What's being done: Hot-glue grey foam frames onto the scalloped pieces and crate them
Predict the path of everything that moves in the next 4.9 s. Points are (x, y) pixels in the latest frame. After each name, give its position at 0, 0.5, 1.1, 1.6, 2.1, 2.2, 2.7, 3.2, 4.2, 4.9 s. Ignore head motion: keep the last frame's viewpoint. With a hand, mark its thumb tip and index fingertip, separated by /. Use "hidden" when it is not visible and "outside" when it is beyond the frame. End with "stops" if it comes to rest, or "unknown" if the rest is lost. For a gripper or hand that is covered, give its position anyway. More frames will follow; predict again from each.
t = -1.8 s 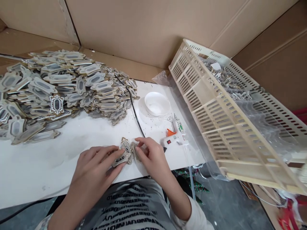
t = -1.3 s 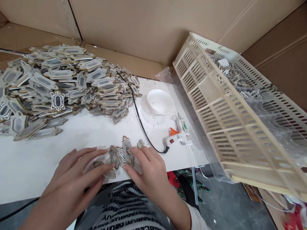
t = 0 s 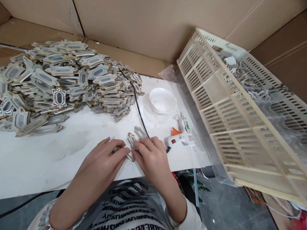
grey scalloped frame piece: hidden hidden (107, 162) (111, 148) (113, 150) (114, 151) (106, 150) stops
grey scalloped frame piece: hidden hidden (112, 152) (119, 141) stops
grey scalloped frame piece: (129, 155) (123, 153) (129, 147) stops
grey scalloped frame piece: hidden hidden hidden (144, 152) (138, 160) stops
thin translucent plastic film: hidden hidden hidden hidden hidden hidden hidden hidden (38, 170) (41, 179)
left hand: (123, 153)/(129, 152) (115, 158)/(125, 149) (104, 178)/(113, 163) (108, 166)/(119, 155) (107, 166)/(121, 157) (99, 165)/(113, 155) (70, 156)/(73, 148) (76, 155)/(85, 143) (42, 169)/(42, 152) (53, 171)/(52, 153)
right hand: (134, 148)/(133, 145) (139, 147)/(134, 140) (134, 152)/(132, 144) (144, 158)/(142, 151) (141, 164)/(139, 155) (144, 159)/(142, 149) (136, 153)/(135, 143) (109, 174)/(104, 161) (82, 175)/(85, 155) (93, 186)/(91, 173)

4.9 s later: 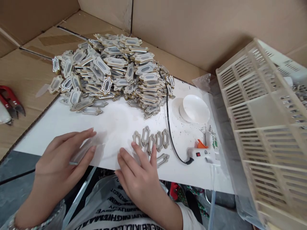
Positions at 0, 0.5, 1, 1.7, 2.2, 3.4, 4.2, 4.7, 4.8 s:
thin translucent plastic film: (84, 150) (112, 162) (118, 163) (116, 161) (116, 159) (133, 160) (143, 148) (149, 136) (149, 135)
left hand: (92, 146)/(95, 130) (103, 167)/(113, 166) (104, 170)/(118, 167) (107, 168)/(116, 166) (108, 163)/(116, 164) (125, 169)/(137, 165) (133, 155)/(146, 153) (143, 136)/(150, 137) (144, 137)/(150, 137)
right hand: (117, 170)/(117, 158) (124, 171)/(120, 168) (127, 175)/(124, 175) (144, 143)/(139, 145) (143, 141)/(139, 144) (166, 165)/(162, 163) (163, 165)/(159, 157) stops

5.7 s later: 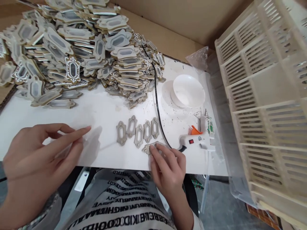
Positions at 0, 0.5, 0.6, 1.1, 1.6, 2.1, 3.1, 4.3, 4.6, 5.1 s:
thin translucent plastic film: (92, 144) (88, 145) (87, 150) (86, 157) (92, 163) (110, 165) (111, 147) (126, 158) stops
right hand: (154, 155)/(151, 148) (154, 155)/(150, 149) (154, 155)/(150, 149) (150, 157)/(146, 151) (149, 159)/(143, 154) (121, 172)/(113, 167) (143, 138)/(136, 136) (132, 159)/(125, 158) (134, 158)/(131, 163) (157, 132)/(152, 136)

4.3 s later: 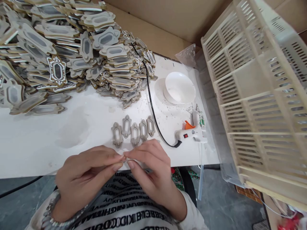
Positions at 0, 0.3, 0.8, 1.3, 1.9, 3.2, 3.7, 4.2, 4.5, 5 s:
thin translucent plastic film: (125, 160) (127, 159) (125, 158) (124, 159) (125, 159) (133, 160) hidden hidden hidden hidden
right hand: (131, 159)/(124, 160) (133, 159)/(130, 164) (153, 130)/(149, 134) (150, 130)/(145, 137) (148, 132)/(143, 137) (142, 160)/(137, 163) (160, 127)/(154, 133) (157, 125)/(154, 133) (156, 127)/(153, 131) (154, 128)/(153, 131)

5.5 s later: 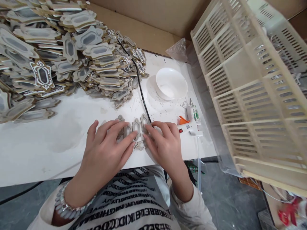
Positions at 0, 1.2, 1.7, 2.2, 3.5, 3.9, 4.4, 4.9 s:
white hot-glue gun with orange trigger: (190, 126) (190, 126) (200, 127) (239, 137) (184, 99) (192, 102) (169, 134) (166, 138)
grey scalloped frame piece: (109, 135) (109, 135) (109, 135) (109, 135) (150, 118) (128, 104) (105, 95) (101, 97)
left hand: (130, 141)/(135, 134) (172, 139)/(176, 132) (185, 131)/(192, 134) (210, 148)/(216, 143) (151, 130)/(132, 102) (135, 106)/(126, 107) (111, 91)/(107, 91) (106, 93)/(102, 85)
right hand: (145, 132)/(145, 125) (184, 165)/(184, 158) (183, 168)/(180, 168) (216, 134)/(201, 121) (151, 121)/(158, 104) (164, 119)/(161, 114) (154, 142)/(154, 136) (153, 142)/(154, 145)

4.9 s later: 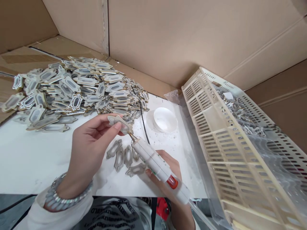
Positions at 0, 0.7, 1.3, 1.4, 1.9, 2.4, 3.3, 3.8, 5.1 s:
white hot-glue gun with orange trigger: (157, 166) (157, 168) (160, 165) (163, 163) (179, 135) (175, 141) (167, 154) (169, 153) (192, 134)
grey scalloped frame piece: (119, 125) (120, 125) (119, 126) (120, 126) (124, 130) (128, 122) (132, 127) (132, 127) hidden
left hand: (122, 123)/(120, 117) (121, 126)/(119, 118) (120, 125)/(118, 116) (122, 126)/(119, 116) (127, 127)/(126, 114) (131, 119)/(129, 113) (133, 129)/(132, 118) (134, 128)/(132, 119) unknown
right hand: (146, 168)/(147, 171) (146, 166)/(146, 168) (148, 167)/(148, 169) (150, 166)/(150, 166) (166, 140)/(168, 145) unknown

